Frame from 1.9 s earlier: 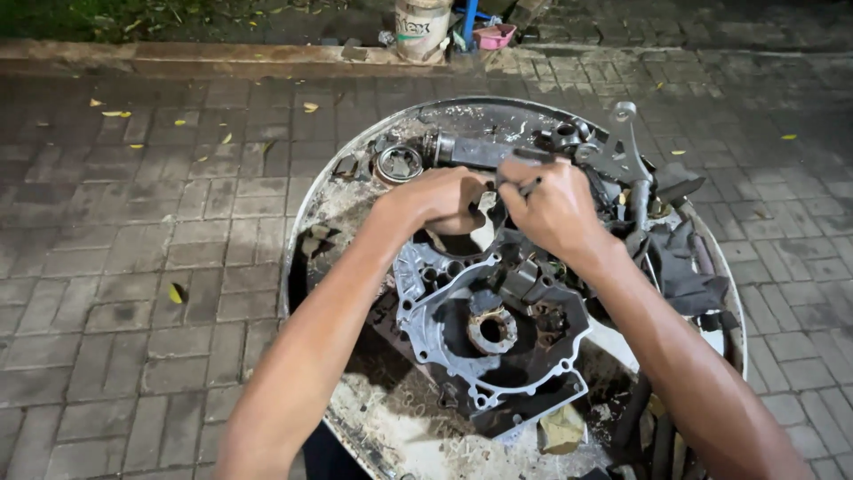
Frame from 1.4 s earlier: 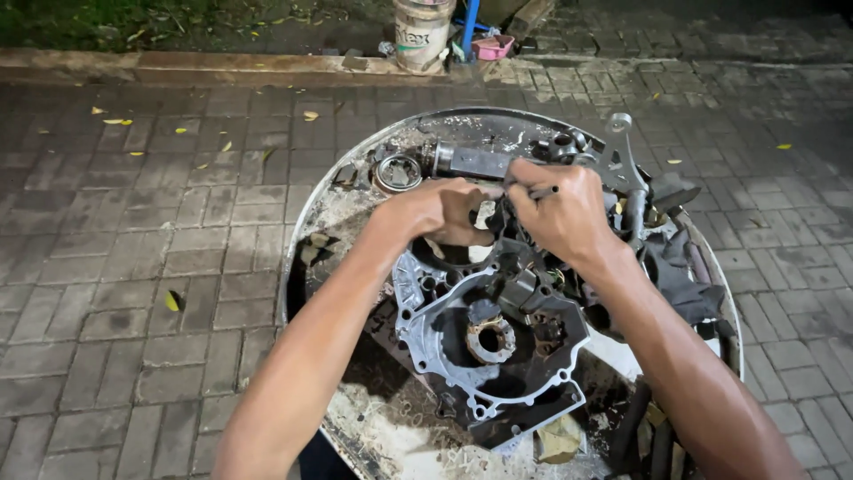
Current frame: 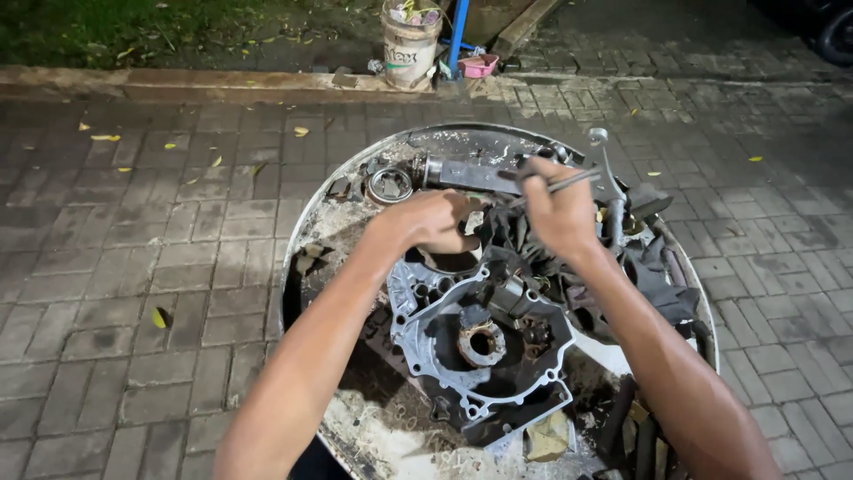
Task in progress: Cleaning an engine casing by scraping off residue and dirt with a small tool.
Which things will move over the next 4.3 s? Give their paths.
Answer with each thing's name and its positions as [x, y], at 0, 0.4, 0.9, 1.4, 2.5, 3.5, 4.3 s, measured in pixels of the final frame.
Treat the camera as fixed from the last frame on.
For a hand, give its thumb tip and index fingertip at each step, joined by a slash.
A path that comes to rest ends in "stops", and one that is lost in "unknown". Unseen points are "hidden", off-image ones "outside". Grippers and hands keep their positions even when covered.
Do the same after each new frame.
thin metal scraper tool: [568, 180] [564, 213] [542, 190] [517, 204] [526, 198] stops
left hand: [482, 257]/[467, 239] [475, 249]/[482, 223] [466, 255]/[466, 231] [478, 255]/[462, 239] stops
right hand: [532, 185]/[515, 192] [528, 220]/[512, 226] [513, 201]/[503, 196] [499, 204]/[489, 200] [493, 211]/[485, 205] [496, 202]/[487, 198] [501, 199]/[502, 208]

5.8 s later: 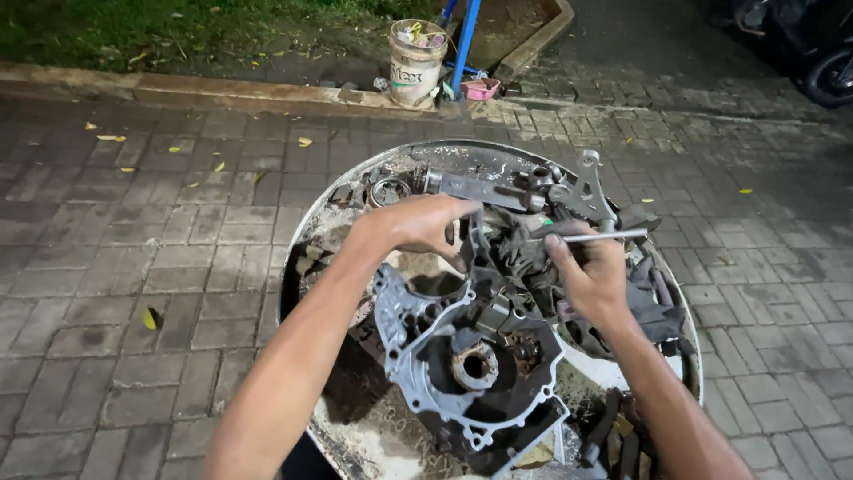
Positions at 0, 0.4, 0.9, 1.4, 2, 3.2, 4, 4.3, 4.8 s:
silver engine casing half: [469, 347] [484, 361] [507, 373] stops
thin metal scraper tool: [596, 237] [554, 261] [530, 262] [519, 247] [524, 261] [534, 266] [530, 265] [536, 259] [547, 261]
left hand: [460, 272]/[487, 207] [461, 298]/[475, 245] [481, 309]/[477, 267] [478, 309]/[477, 267] [480, 310]/[476, 267] [480, 311]/[486, 266] [482, 312]/[497, 260] stops
right hand: [551, 236]/[541, 238] [517, 258]/[509, 259] [506, 265]/[506, 262] [495, 256]/[499, 249] [507, 278]/[507, 270] [501, 276]/[506, 271] [503, 278]/[503, 268] [515, 279]/[514, 281] [526, 279]/[524, 277]

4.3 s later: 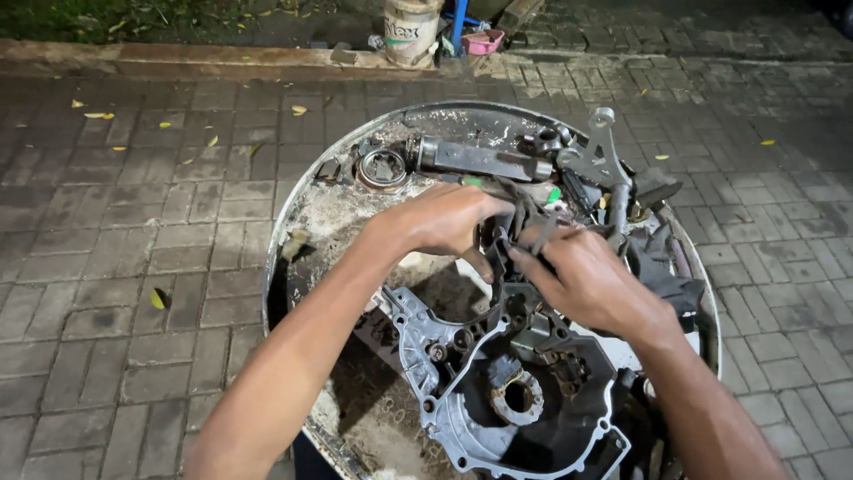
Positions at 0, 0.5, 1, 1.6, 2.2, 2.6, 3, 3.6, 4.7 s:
thin metal scraper tool: [540, 240] [552, 242] [579, 216] [545, 239] [564, 208] [548, 209] [550, 209] [547, 213] [525, 244]
left hand: [484, 296]/[499, 238] [482, 294]/[497, 236] [478, 290]/[495, 237] [477, 294]/[487, 243] [483, 294]/[486, 241] [494, 297]/[477, 240] [477, 297]/[470, 247] [479, 296]/[490, 242] [484, 293]/[497, 239]
right hand: [517, 263]/[516, 264] [529, 263]/[527, 260] [547, 238]/[545, 242] [517, 255]/[509, 251] [525, 223]/[515, 226] [514, 222]/[507, 225] [518, 222]/[508, 220] [523, 241]/[513, 236] [494, 268]/[513, 278]

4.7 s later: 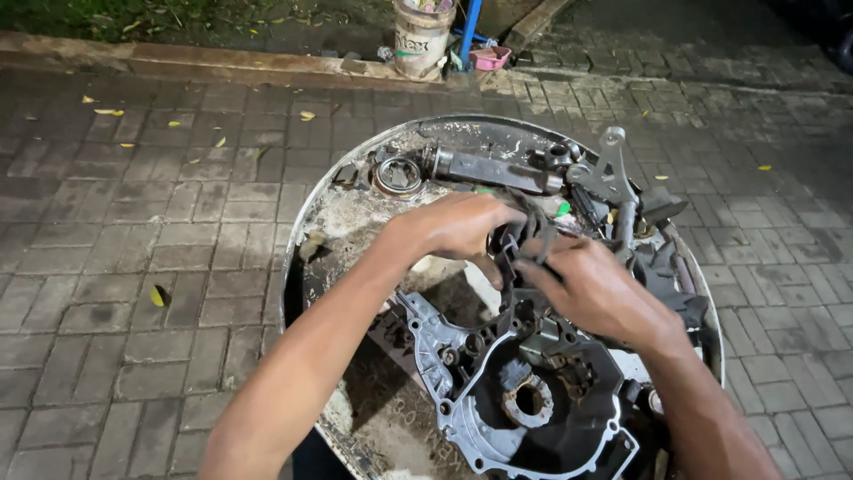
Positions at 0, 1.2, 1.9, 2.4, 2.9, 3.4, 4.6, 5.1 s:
thin metal scraper tool: [542, 251] [640, 238] hidden hidden hidden hidden hidden hidden
dirty grey rag: [538, 228] [538, 228] [537, 244] [546, 255] [542, 255] [550, 262] [539, 256] [545, 253]
left hand: [498, 297]/[511, 246] [511, 250]/[523, 216] [490, 292]/[509, 241] [495, 296]/[508, 249] stops
right hand: [511, 273]/[529, 283] [583, 247]/[580, 238] [529, 264]/[554, 249] [548, 263]/[554, 249] [536, 278]/[542, 269] [537, 278]/[547, 274] [538, 282]/[539, 271] [531, 284]/[535, 267]

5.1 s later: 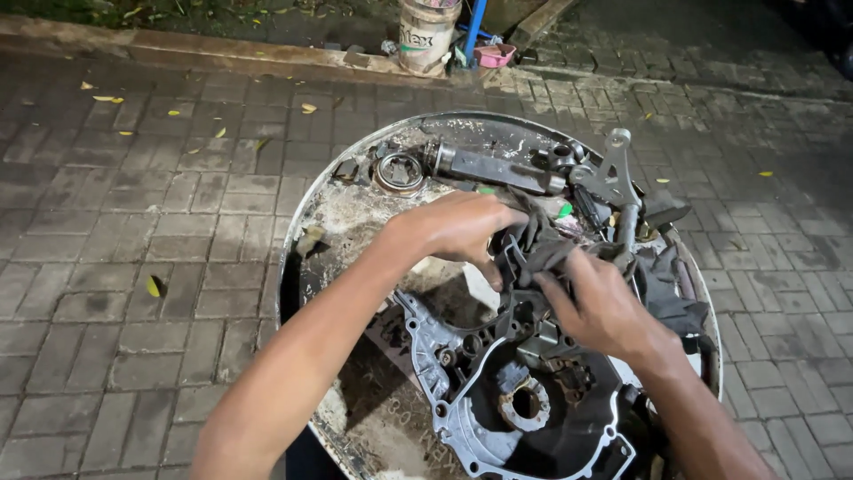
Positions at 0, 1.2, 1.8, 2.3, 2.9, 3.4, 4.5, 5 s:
thin metal scraper tool: hidden hidden hidden hidden hidden hidden [587, 231] [581, 265]
dirty grey rag: [552, 255] [557, 255] [555, 254] [549, 254] [559, 256] [557, 260] [560, 231] [540, 228]
left hand: [497, 300]/[507, 243] [493, 302]/[510, 245] [493, 303]/[507, 247] [495, 300]/[510, 246] [497, 302]/[511, 247] [503, 300]/[507, 246] [489, 299]/[479, 261] [495, 291]/[493, 254]
right hand: [533, 285]/[537, 269] [529, 281]/[542, 269] [536, 281]/[541, 265] [536, 285]/[542, 271] [532, 283]/[554, 276] [532, 282]/[534, 268] [543, 247]/[549, 239] [546, 279]/[544, 269]

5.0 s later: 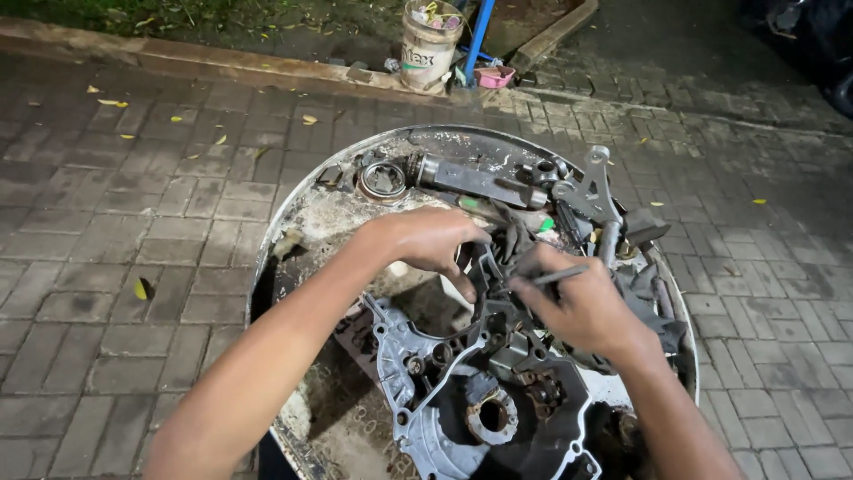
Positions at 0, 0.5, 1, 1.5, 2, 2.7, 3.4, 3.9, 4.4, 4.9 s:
thin metal scraper tool: [552, 277] [525, 288] [526, 259] [519, 261] [521, 267] [530, 275] [548, 290] [546, 278] [534, 267] [532, 272]
left hand: [469, 301]/[470, 265] [466, 309]/[470, 272] [468, 295]/[470, 267] [481, 266]/[492, 258] [463, 302]/[467, 269] [465, 296]/[471, 265] [462, 297]/[465, 266] [464, 302]/[463, 264] [463, 299]/[464, 266] [464, 304]/[460, 271]
right hand: [518, 291]/[516, 280] [494, 287]/[499, 285] [502, 265]/[503, 270] [497, 273]/[499, 273] [492, 271]/[497, 274] [499, 278]/[501, 278] [517, 296]/[519, 289] [511, 289]/[511, 268] [515, 284]/[512, 277] [513, 291]/[513, 283]

